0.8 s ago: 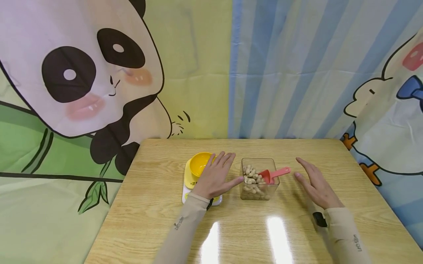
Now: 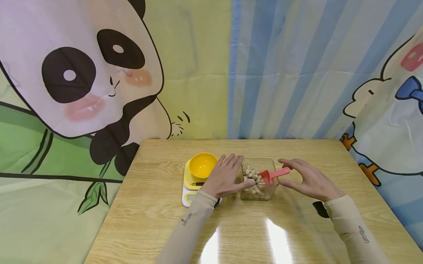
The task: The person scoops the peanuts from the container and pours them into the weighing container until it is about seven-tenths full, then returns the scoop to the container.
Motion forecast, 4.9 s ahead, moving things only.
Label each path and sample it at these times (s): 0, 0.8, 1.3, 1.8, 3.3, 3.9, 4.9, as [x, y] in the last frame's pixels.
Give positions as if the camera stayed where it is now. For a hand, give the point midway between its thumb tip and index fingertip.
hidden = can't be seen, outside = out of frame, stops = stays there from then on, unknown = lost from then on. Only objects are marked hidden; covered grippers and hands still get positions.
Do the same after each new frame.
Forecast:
left hand: [247, 169] [250, 172] [250, 172] [250, 171] [251, 171] [250, 171] [230, 166]

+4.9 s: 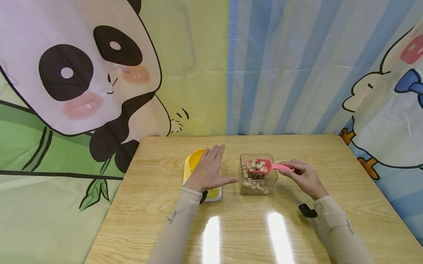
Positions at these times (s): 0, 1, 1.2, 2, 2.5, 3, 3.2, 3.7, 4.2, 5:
pink plastic scoop: [270, 166] [270, 156] [268, 152] [242, 134] [226, 139] [222, 148] [221, 150] [221, 151] [228, 146] [264, 151]
scoopful of peanuts: [259, 166] [258, 156] [256, 152] [230, 136] [215, 142] [213, 152] [211, 155] [204, 166] stops
left hand: [229, 162] [200, 162] stops
right hand: [281, 169] [282, 158] [281, 154] [253, 134] [236, 138] [231, 146] [228, 149] [226, 149] [237, 145] [277, 150]

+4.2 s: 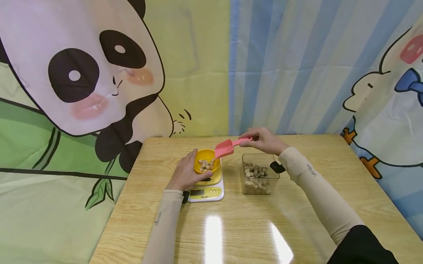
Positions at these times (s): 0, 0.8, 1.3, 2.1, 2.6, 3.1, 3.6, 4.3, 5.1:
pink plastic scoop: [230, 146] [265, 151] [273, 156] [273, 159] [272, 161] [272, 161] [271, 161] [271, 160] [263, 164]
left hand: [202, 162] [202, 162] [202, 160] [221, 154] [238, 159] [249, 165] [250, 166] unknown
right hand: [239, 144] [278, 149] [286, 156] [286, 158] [285, 160] [284, 160] [281, 159] [277, 160] [269, 164]

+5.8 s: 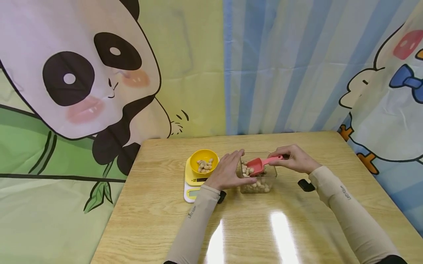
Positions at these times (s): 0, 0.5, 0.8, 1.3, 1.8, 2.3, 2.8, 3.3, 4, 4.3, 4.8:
pink plastic scoop: [261, 164] [260, 163] [260, 163] [260, 164] [261, 164] [259, 165] [259, 168] [261, 164] [266, 164] [267, 164] [269, 160]
scoopful of peanuts: hidden hidden hidden hidden hidden hidden hidden [252, 169] [252, 164] [253, 164] [255, 161]
left hand: [249, 165] [250, 164] [249, 165] [249, 164] [249, 164] [249, 164] [248, 164] [248, 165] [248, 165] [249, 165] [236, 159]
right hand: [269, 162] [267, 163] [266, 163] [268, 162] [268, 162] [266, 165] [265, 166] [271, 163] [277, 164] [278, 164] [281, 161]

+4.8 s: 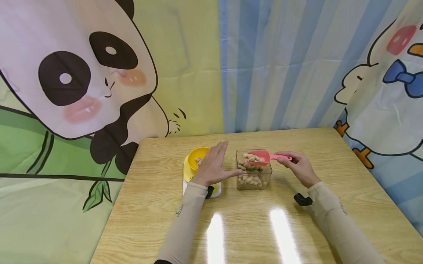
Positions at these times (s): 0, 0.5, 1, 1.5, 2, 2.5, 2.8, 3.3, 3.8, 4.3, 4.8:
pink plastic scoop: [266, 157] [267, 152] [263, 140] [248, 126] [227, 127] [219, 144] [218, 147] [219, 148] [240, 141] [264, 145] [266, 154]
scoopful of peanuts: [252, 158] [254, 152] [249, 141] [232, 127] [212, 129] [207, 150] [208, 156] [204, 162] stops
left hand: [233, 156] [204, 156] [201, 158] [200, 159] [200, 159] [200, 158] stops
right hand: [278, 157] [279, 152] [275, 141] [258, 126] [237, 125] [225, 140] [222, 144] [224, 144] [249, 137] [274, 141] [272, 152]

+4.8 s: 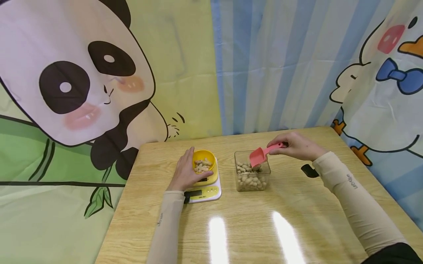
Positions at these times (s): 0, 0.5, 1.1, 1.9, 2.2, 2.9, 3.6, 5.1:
pink plastic scoop: [263, 154] [262, 153] [258, 159] [258, 160] [255, 161] [253, 162] [254, 164] [257, 164]
left hand: [201, 159] [231, 160] [242, 166] stops
right hand: [268, 152] [266, 152] [261, 158] [260, 160] [257, 162] [256, 163] [256, 165] [263, 162]

